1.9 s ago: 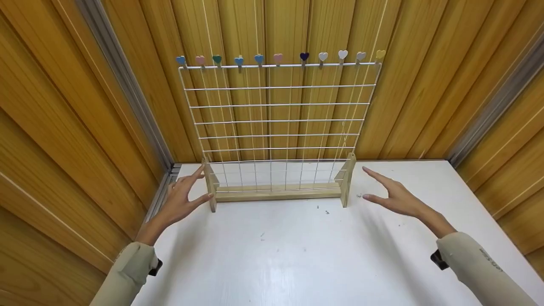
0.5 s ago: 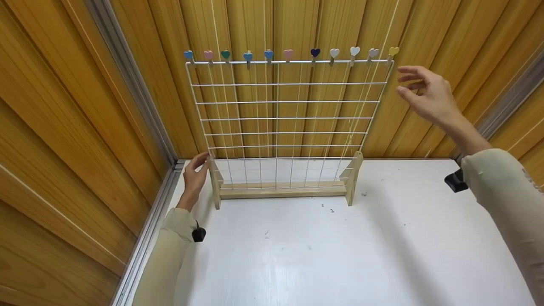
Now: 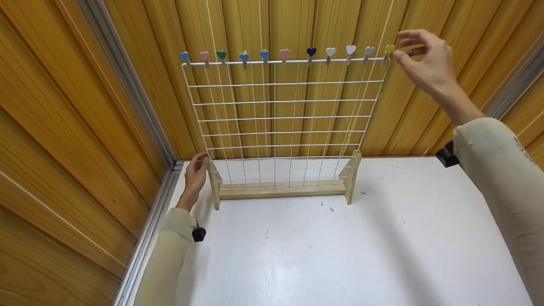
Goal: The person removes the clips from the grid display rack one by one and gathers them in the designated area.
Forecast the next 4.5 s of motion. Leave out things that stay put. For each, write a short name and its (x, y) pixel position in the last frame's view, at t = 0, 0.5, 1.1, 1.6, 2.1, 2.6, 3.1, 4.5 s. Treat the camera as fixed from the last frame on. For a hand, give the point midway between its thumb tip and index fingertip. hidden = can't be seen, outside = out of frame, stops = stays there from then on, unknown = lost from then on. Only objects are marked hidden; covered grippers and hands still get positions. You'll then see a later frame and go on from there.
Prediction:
yellow heart clip: (389, 51) (388, 50) (388, 48) (388, 51) (382, 45) (382, 82) (363, 125) (304, 199)
right hand: (399, 46) (389, 51) (387, 50) (387, 52) (383, 47) (383, 82) (363, 128) (307, 201)

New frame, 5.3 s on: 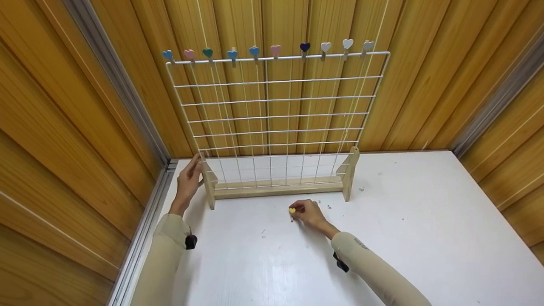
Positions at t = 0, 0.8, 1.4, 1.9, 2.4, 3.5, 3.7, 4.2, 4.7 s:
pale grey heart clip: (368, 47) (368, 47) (368, 47) (368, 47) (368, 47) (374, 41) (373, 53) (357, 88) (331, 132)
right hand: (296, 215) (301, 198) (338, 157) (365, 98) (378, 50) (372, 39) (371, 51) (359, 86) (333, 132)

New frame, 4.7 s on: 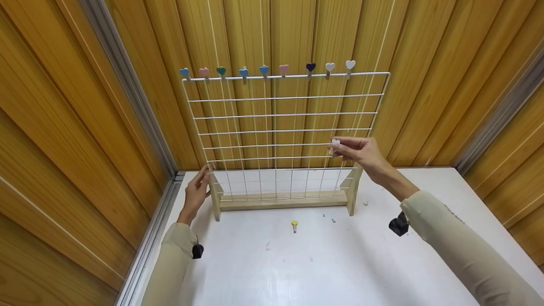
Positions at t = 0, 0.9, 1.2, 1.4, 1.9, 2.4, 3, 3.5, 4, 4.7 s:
pale grey heart clip: (335, 145) (305, 206) (309, 220) (306, 224) (302, 224) stops
right hand: (337, 146) (309, 207) (313, 220) (309, 223) (306, 223) (307, 223) (326, 198) (347, 138) (362, 76) (351, 66)

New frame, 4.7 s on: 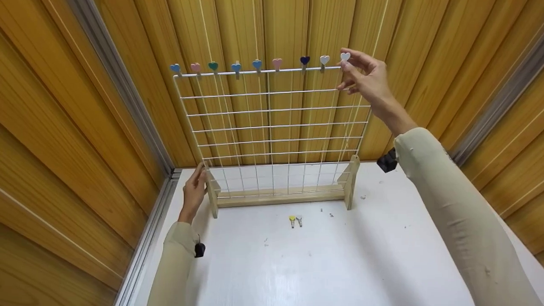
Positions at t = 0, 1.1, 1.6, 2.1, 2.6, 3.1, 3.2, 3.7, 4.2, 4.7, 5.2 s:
white heart clip: (345, 59) (350, 58) (361, 53) (355, 94) (328, 147) (317, 179) (314, 183) (308, 201) (308, 220) stops
right hand: (345, 59) (351, 58) (361, 54) (354, 96) (329, 148) (320, 178) (317, 183) (310, 202) (311, 220) (312, 221) (310, 216)

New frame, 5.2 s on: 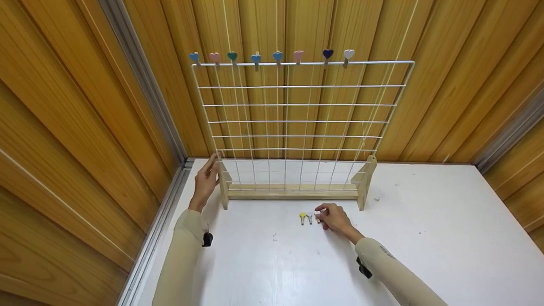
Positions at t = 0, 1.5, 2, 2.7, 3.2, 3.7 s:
right hand: (320, 215) (347, 156) (359, 95) (351, 56) stops

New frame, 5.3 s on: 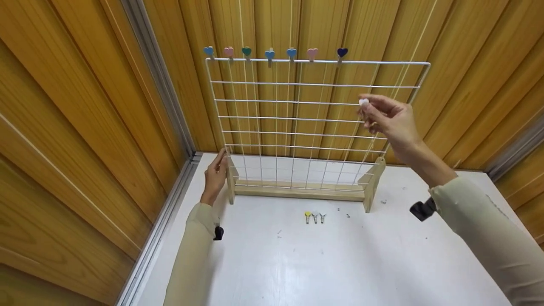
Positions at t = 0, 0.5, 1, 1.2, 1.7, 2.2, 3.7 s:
white heart clip: (364, 105) (343, 168) (344, 198) (344, 208) (340, 225) (340, 227) (331, 217)
right hand: (364, 105) (346, 172) (347, 200) (348, 210) (344, 226) (343, 228) (345, 204)

